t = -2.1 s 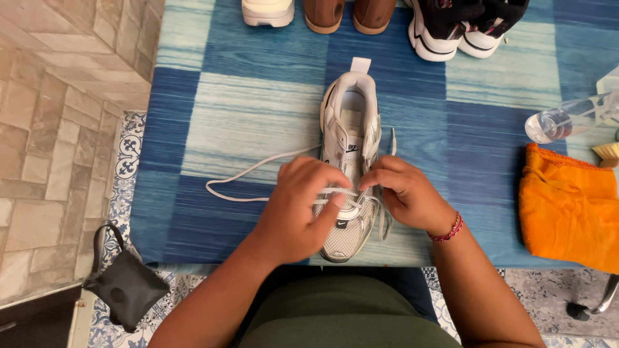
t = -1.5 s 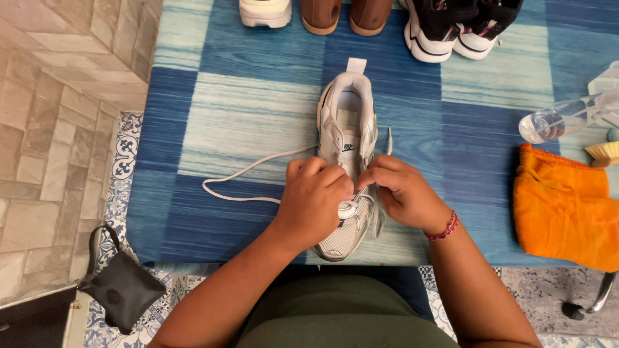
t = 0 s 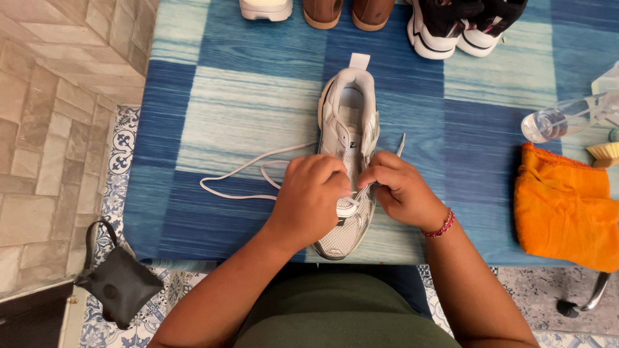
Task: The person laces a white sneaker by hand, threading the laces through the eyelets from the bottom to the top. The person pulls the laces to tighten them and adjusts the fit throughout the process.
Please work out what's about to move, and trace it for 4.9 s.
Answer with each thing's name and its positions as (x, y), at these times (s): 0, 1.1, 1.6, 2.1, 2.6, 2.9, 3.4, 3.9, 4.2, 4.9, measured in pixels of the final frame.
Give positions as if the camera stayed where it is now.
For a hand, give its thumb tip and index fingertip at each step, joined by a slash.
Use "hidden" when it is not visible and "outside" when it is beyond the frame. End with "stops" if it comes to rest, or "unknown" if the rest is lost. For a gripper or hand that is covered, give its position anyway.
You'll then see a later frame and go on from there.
white shoelace: (343, 198) (304, 170) (281, 186) (300, 184) (251, 185) (260, 180) (264, 179) (262, 180) (292, 179) (253, 173)
left hand: (349, 186)/(342, 190) (257, 151)/(256, 151) (355, 188)/(347, 188) (301, 179)/(289, 184) (339, 178)/(333, 170) (352, 192)/(345, 188) (352, 184)/(345, 185) (341, 181)/(337, 184) (298, 150)/(295, 157) (341, 216)/(340, 172)
right hand: (384, 185)/(360, 185) (375, 183)/(358, 187) (373, 183)/(356, 186) (375, 185)/(359, 186) (368, 197)/(358, 187) (368, 193)/(359, 185) (362, 191)/(360, 187) (360, 187)/(361, 187) (358, 188)/(359, 187) (344, 193)/(343, 195)

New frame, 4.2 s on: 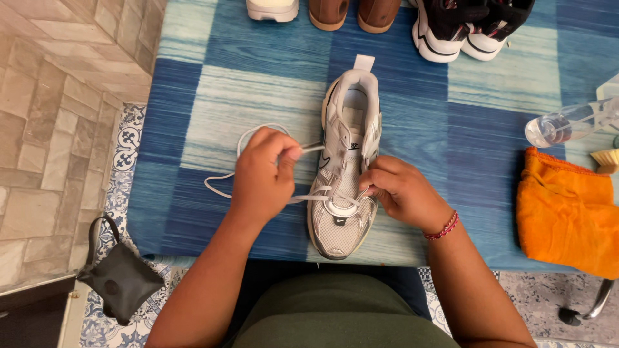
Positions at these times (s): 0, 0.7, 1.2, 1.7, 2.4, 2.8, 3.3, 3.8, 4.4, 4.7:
white shoelace: (295, 179) (257, 173) (258, 174) (255, 176) (255, 176) (350, 198) (335, 199) (349, 197) (346, 198) (330, 200)
left hand: (302, 150)/(299, 157) (343, 217)/(344, 173) (345, 216)/(341, 175) (339, 221)/(339, 175) stops
right hand: (361, 189)/(362, 189) (347, 194)/(345, 196) (375, 212)/(376, 215) (338, 197)/(345, 190) (356, 201)/(359, 200) (411, 211)/(412, 216) (340, 198)/(343, 187) (396, 208)/(394, 208) (387, 215)/(390, 194) (340, 193)/(343, 188)

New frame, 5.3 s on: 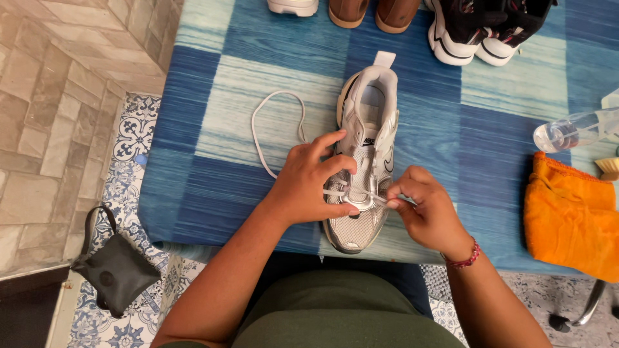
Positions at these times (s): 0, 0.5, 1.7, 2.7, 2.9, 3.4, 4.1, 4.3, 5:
white shoelace: (360, 196) (365, 197) (353, 201) (360, 206) (343, 195) (343, 195) (335, 192) (334, 192) (311, 186)
left hand: (357, 213)/(352, 170) (353, 213)/(350, 175) (353, 212)/(349, 172) (357, 210)/(354, 165) (348, 199)/(338, 170) (340, 189)/(327, 194) (330, 194)/(308, 195) (329, 196)/(306, 195) (279, 179)/(256, 182)
right hand: (386, 200)/(389, 203) (446, 192)/(443, 195) (367, 190)/(370, 193) (418, 182)/(422, 174) (397, 176)/(387, 168) (381, 184)/(370, 185) (384, 182)/(379, 188) stops

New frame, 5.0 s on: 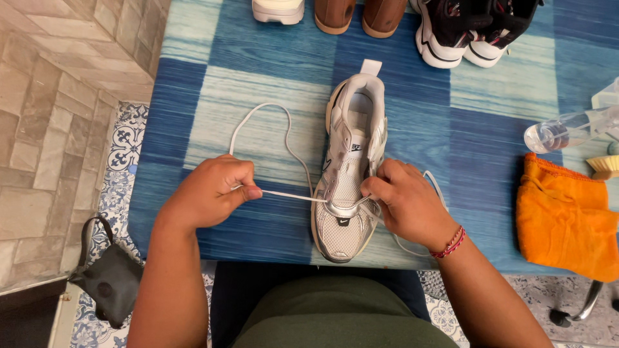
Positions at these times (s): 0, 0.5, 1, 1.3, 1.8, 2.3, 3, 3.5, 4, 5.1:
white shoelace: (300, 197) (297, 198) (276, 178) (303, 194) (279, 183) (257, 184) (270, 178) (257, 153) (259, 189) (244, 179)
left hand: (267, 192)/(244, 195) (283, 189)/(269, 181) (333, 201)/(319, 200) (303, 191)/(284, 195) (270, 172)/(257, 179) (338, 207)/(323, 199) (244, 160)/(238, 181) (300, 174)/(290, 162) (323, 199)/(303, 214) (342, 206)/(326, 191)

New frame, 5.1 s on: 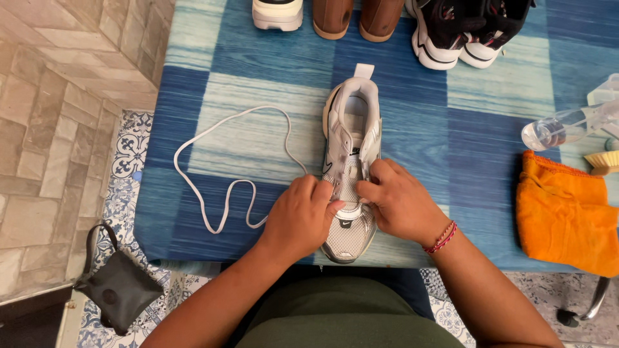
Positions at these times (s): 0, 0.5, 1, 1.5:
white shoelace: (247, 181) (245, 184) (269, 178) (242, 188)
left hand: (343, 205)/(327, 191) (304, 184)/(292, 208) (276, 171)/(262, 193) (338, 203)/(321, 197)

